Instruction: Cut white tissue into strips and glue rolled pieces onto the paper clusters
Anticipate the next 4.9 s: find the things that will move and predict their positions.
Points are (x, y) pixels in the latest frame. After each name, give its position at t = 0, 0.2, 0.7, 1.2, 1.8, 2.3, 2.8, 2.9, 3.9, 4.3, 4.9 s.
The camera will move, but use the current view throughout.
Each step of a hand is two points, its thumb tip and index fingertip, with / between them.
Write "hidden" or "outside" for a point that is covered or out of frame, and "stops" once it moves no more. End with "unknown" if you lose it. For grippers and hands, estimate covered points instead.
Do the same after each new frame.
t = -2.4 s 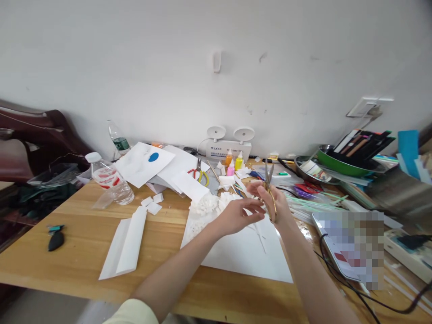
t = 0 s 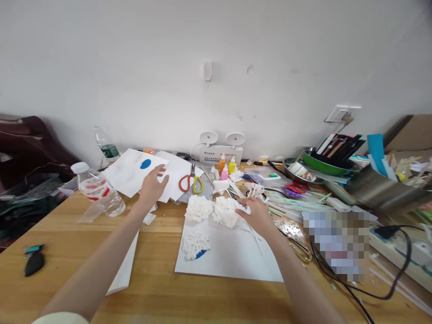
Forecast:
small white tissue strip: hidden (243, 205) (231, 203) (225, 213) (222, 219) (222, 218) stops
left hand: (168, 176)/(166, 166) (192, 190)/(193, 181) (231, 205)/(233, 214) (224, 216)/(224, 219) (219, 220)/(220, 222) (219, 220)/(222, 222) (221, 218)/(226, 218) (221, 219)/(226, 218) (224, 216)/(228, 217) (225, 216)/(227, 215) (223, 217)/(224, 218)
right hand: (239, 209)/(238, 204) (234, 204)/(234, 206) (232, 201)/(232, 203) (228, 214)/(229, 216) (225, 219)/(225, 218) (224, 220)/(225, 221) (224, 217)/(224, 218) (224, 217)/(225, 218) (228, 216)/(226, 214) (229, 215)/(228, 215) (226, 215)/(227, 218)

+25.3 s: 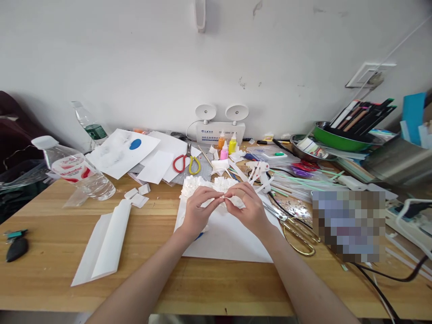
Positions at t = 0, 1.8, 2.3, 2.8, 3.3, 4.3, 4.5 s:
small white tissue strip: (223, 196) (214, 189) (212, 188) (213, 186) (218, 190) stops
white hot glue gun: (258, 167) hidden (286, 164) (264, 189) (256, 198) stops
left hand: (222, 200)/(226, 196) (214, 190)/(215, 192) (212, 188)/(214, 190) (211, 188)/(213, 188) (216, 191)/(218, 192) stops

